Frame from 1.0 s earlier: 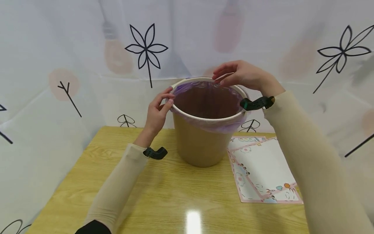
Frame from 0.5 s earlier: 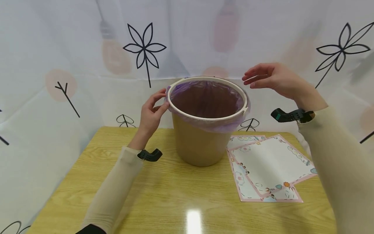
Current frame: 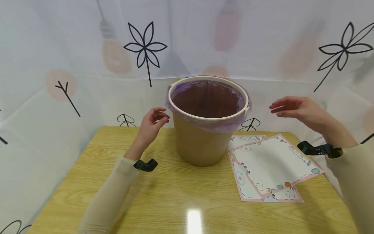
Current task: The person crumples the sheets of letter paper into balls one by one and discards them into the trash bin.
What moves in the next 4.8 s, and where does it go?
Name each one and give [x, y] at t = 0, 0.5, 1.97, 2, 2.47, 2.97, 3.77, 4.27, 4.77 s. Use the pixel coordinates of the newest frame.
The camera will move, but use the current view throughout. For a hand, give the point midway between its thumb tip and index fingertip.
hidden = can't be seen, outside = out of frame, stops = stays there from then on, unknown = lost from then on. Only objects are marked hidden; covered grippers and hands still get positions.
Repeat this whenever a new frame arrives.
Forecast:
letter paper with pink border: [273, 163] [273, 163] [271, 162] [271, 162] [269, 161] [268, 160] [257, 145] [251, 147] [256, 138]
left hand: [171, 114] [189, 148] [250, 165] [250, 166] [250, 166] [250, 165] [254, 157] [257, 158] [251, 155]
right hand: [281, 111] [292, 142] [301, 167] [301, 167] [297, 166] [299, 164] [279, 154] [265, 155] [273, 149]

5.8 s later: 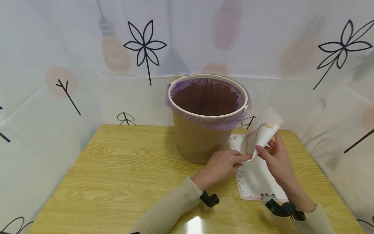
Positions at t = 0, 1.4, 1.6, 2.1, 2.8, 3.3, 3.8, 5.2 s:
letter paper with pink border: [261, 138] [252, 151] [253, 152] [252, 157] [254, 155] [254, 154] [255, 154] [248, 157]
left hand: [254, 162] [256, 148] [256, 145] [255, 156] [250, 155] [252, 154] [254, 159] [247, 158]
right hand: [269, 135] [261, 158] [264, 159] [268, 158] [269, 154] [271, 152] [272, 152] [258, 154]

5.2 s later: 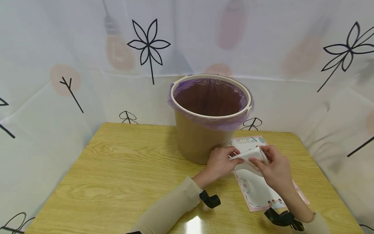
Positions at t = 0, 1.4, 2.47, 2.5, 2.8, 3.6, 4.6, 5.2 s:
letter paper with pink border: [250, 158] [240, 158] [245, 164] [245, 164] [244, 164] [241, 164] [238, 169] [235, 166]
right hand: [260, 155] [252, 165] [254, 165] [253, 165] [250, 161] [253, 160] [249, 160] [245, 162]

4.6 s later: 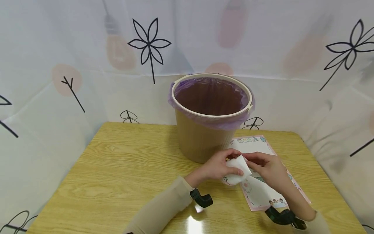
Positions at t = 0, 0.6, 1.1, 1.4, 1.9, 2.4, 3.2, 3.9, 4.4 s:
letter paper with pink border: [238, 169] [236, 166] [237, 164] [234, 164] [233, 162] [231, 165] [234, 166] [236, 166] [234, 162]
left hand: [249, 164] [245, 162] [242, 164] [239, 166] [238, 162] [234, 163] [239, 163] stops
right hand: [250, 159] [246, 162] [249, 162] [244, 164] [242, 159] [242, 163] [248, 160] [247, 160] [242, 160]

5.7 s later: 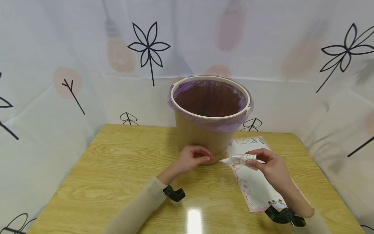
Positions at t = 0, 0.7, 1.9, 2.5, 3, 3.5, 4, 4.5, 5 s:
letter paper with pink border: [241, 161] [250, 150] [263, 133] [273, 109] [275, 91] [254, 80] [234, 87] [225, 94] [212, 100]
left hand: [216, 159] [191, 133] [179, 95] [181, 99] stops
right hand: [253, 158] [264, 149] [278, 131] [288, 106] [291, 86] [268, 75] [245, 80] [234, 87] [219, 93]

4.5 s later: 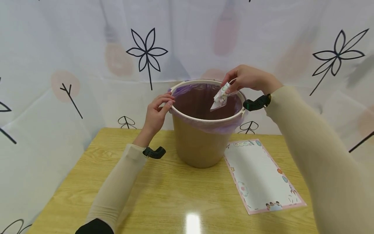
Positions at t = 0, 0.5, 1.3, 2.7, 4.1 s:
letter paper with pink border: [221, 97] [209, 103] hidden hidden hidden
left hand: [178, 102] [177, 101] [177, 101] [168, 108] [214, 175]
right hand: [229, 90] [216, 96] [214, 94] [260, 97] [265, 162]

